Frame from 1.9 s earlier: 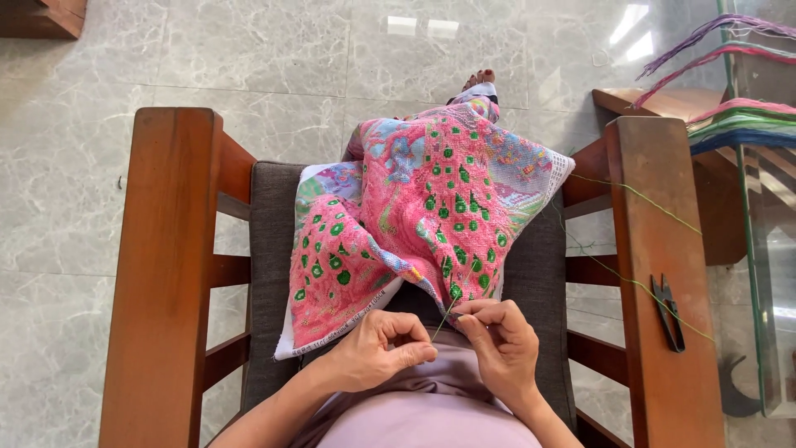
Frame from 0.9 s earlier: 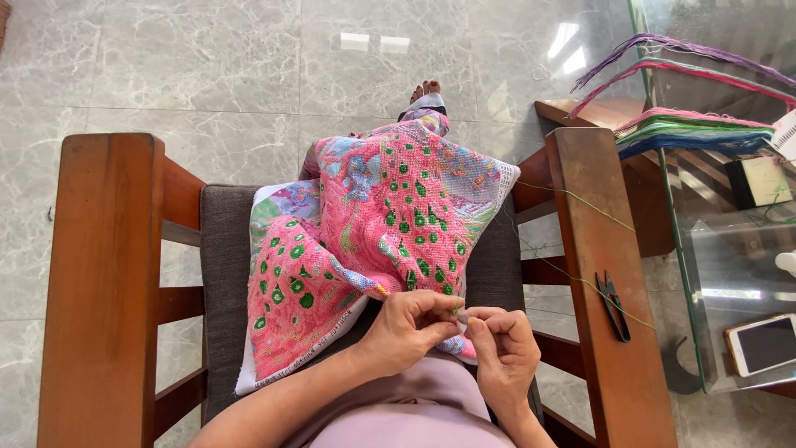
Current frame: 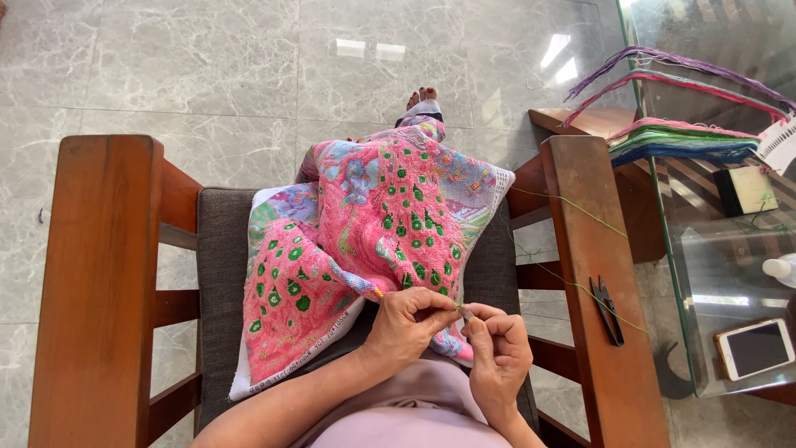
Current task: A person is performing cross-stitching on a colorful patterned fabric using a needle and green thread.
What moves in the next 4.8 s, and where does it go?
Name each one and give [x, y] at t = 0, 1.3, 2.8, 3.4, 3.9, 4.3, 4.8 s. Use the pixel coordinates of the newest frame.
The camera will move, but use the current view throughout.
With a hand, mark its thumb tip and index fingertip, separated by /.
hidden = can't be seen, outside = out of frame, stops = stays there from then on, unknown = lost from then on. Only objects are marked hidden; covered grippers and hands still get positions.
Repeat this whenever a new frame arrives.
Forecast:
needle with green thread: [459, 310] [442, 309] [426, 328] [462, 283] [441, 312] [439, 323] [437, 302]
small white needle threader: [466, 316] [476, 347] [602, 246] stops
left hand: [460, 315]/[459, 311] [434, 313]/[431, 315] [417, 326]/[415, 327] [405, 326]/[401, 294] [431, 314]/[444, 301] [433, 311]/[441, 297] [434, 306]/[439, 283]
right hand: [477, 323]/[482, 337] [487, 340]/[491, 350] [502, 300]/[486, 287] [481, 287]/[475, 286] [460, 319]/[447, 312] [452, 332]/[444, 320] [453, 310]/[443, 298]

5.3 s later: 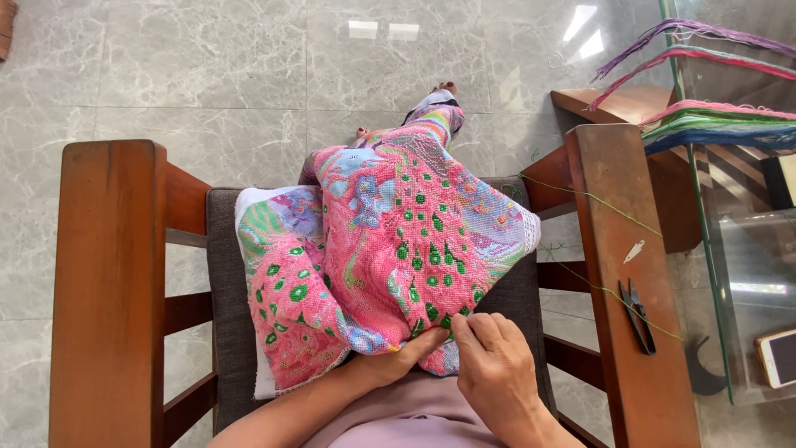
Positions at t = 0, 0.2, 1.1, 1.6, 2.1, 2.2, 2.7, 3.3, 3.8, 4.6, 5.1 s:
colorful cross-stitch fabric: [382, 251] [383, 253] [378, 251] [380, 250] [376, 251] [375, 251] [367, 256] [372, 254] [370, 259] [382, 271] [382, 271]
needle with green thread: [451, 320] [449, 320] [438, 314] [436, 313] [441, 312] [439, 312] [427, 315] [440, 266] [463, 266] [461, 260] [458, 261]
left hand: [446, 328]/[457, 311] [443, 337]/[458, 318] [430, 317]/[444, 295] [432, 321]/[452, 307] [434, 316]/[443, 286] [434, 315]/[440, 285] [443, 326]/[430, 327] [444, 328]/[450, 310] [441, 326]/[440, 293] [449, 282]/[458, 275] [450, 280]/[451, 278]
right hand: [468, 332]/[455, 314] [464, 333]/[453, 316] [452, 320]/[443, 311] [448, 319]/[441, 311] [456, 321]/[446, 312] [453, 320]/[445, 313] [442, 317]/[434, 319] [447, 255]/[452, 269] [473, 246]/[470, 246] [472, 255]/[468, 257] [473, 257]/[469, 260]

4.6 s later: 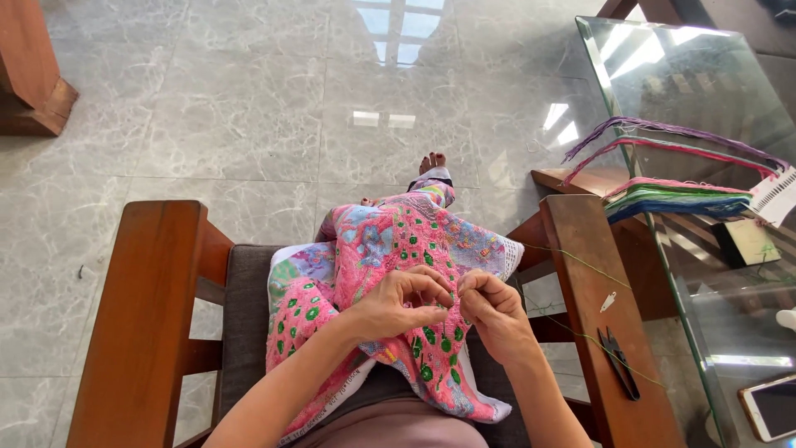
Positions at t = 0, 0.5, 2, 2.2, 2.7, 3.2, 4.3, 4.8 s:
needle with green thread: [455, 296] [453, 297] [463, 299] [471, 292] [468, 289] [481, 293] [445, 345] [444, 344]
left hand: [446, 314]/[453, 308] [447, 313]/[447, 312] [459, 306]/[458, 293] [469, 300]/[468, 287] [453, 296]/[459, 284] [418, 367]/[419, 331] [440, 350]/[446, 329] [441, 352]/[445, 334]
right hand: [465, 292]/[461, 294] [465, 294]/[462, 298] [483, 295]/[481, 303] [488, 288]/[485, 295] [494, 281]/[487, 285] [498, 266]/[495, 270] [461, 353]/[450, 340] [455, 352]/[447, 340]

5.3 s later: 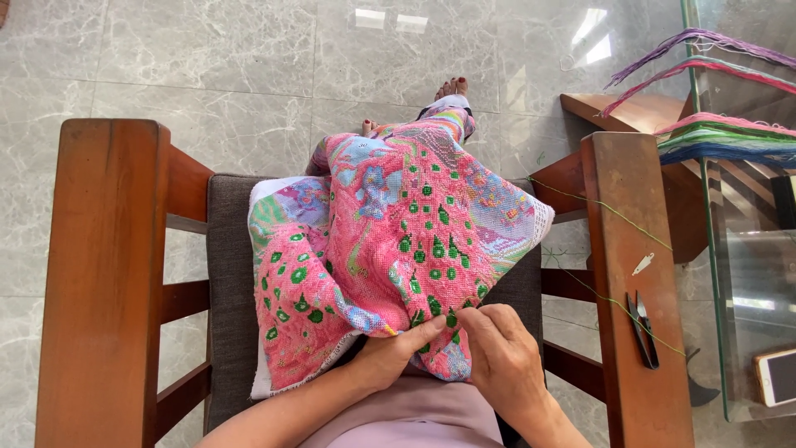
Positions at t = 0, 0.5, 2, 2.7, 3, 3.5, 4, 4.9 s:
needle with green thread: [455, 316] [446, 311] [440, 315] [459, 356] [456, 315] [455, 315] [455, 315] [447, 307]
left hand: [445, 316]/[452, 292] [437, 312]/[447, 283] [454, 334]/[452, 326] [447, 332]/[452, 313] [449, 331]/[456, 314] [448, 331]/[455, 311] [448, 330]/[455, 307] [437, 307]/[449, 281]
right hand: [471, 323]/[460, 310] [460, 316]/[453, 308] [451, 324]/[443, 311] [474, 404]/[465, 385] [475, 325]/[463, 313] [476, 322]/[462, 311] [475, 324]/[460, 310] [463, 310]/[453, 303]

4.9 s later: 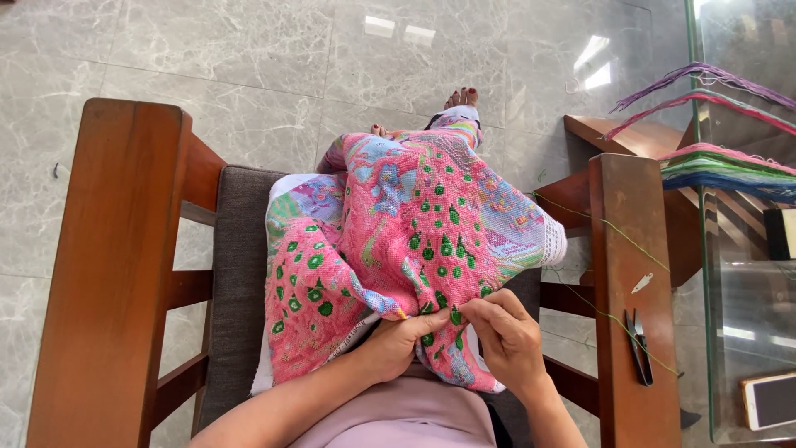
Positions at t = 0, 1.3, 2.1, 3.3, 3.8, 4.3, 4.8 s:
needle with green thread: [456, 310] [457, 309] [460, 312] [481, 311] [465, 316] stops
left hand: [447, 310]/[458, 285] [452, 313]/[462, 288] [461, 323]/[468, 304] stops
right hand: [473, 314]/[463, 306] [469, 311]/[463, 307] [474, 314]/[470, 306] [496, 319]/[486, 314] [476, 324]/[469, 312] stops

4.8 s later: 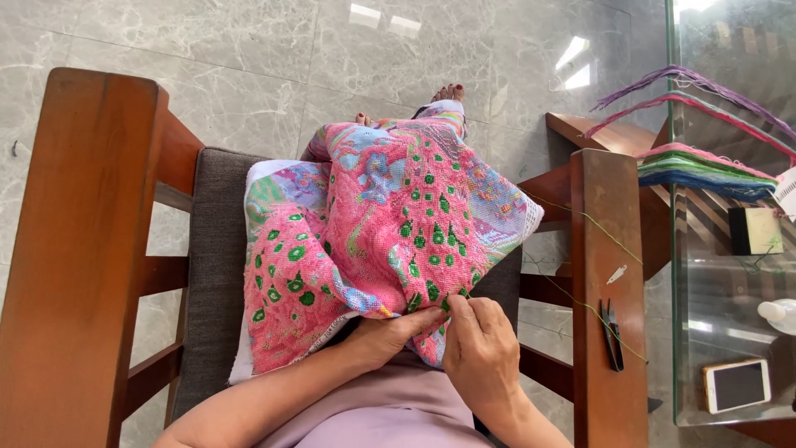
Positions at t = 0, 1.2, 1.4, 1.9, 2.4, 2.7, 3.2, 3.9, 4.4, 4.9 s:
needle with green thread: [446, 300] [445, 298] [445, 297] [443, 296] [457, 298] [442, 301] [439, 346] [456, 311] [455, 309] [529, 309]
left hand: [446, 310]/[450, 291] [438, 303]/[448, 281] [440, 301]/[451, 280] [440, 302]/[452, 292] [451, 311]/[461, 290] [454, 314]/[455, 305] [450, 324]/[438, 333] [446, 324]/[453, 309] stops
right hand: [461, 312]/[454, 299] [460, 304]/[452, 296] [459, 303]/[452, 295] [457, 301]/[452, 294] [464, 304]/[469, 292] [455, 311]/[447, 299] [449, 377]/[448, 384] [471, 317]/[466, 306] [474, 317]/[461, 306] [554, 306]/[547, 307]

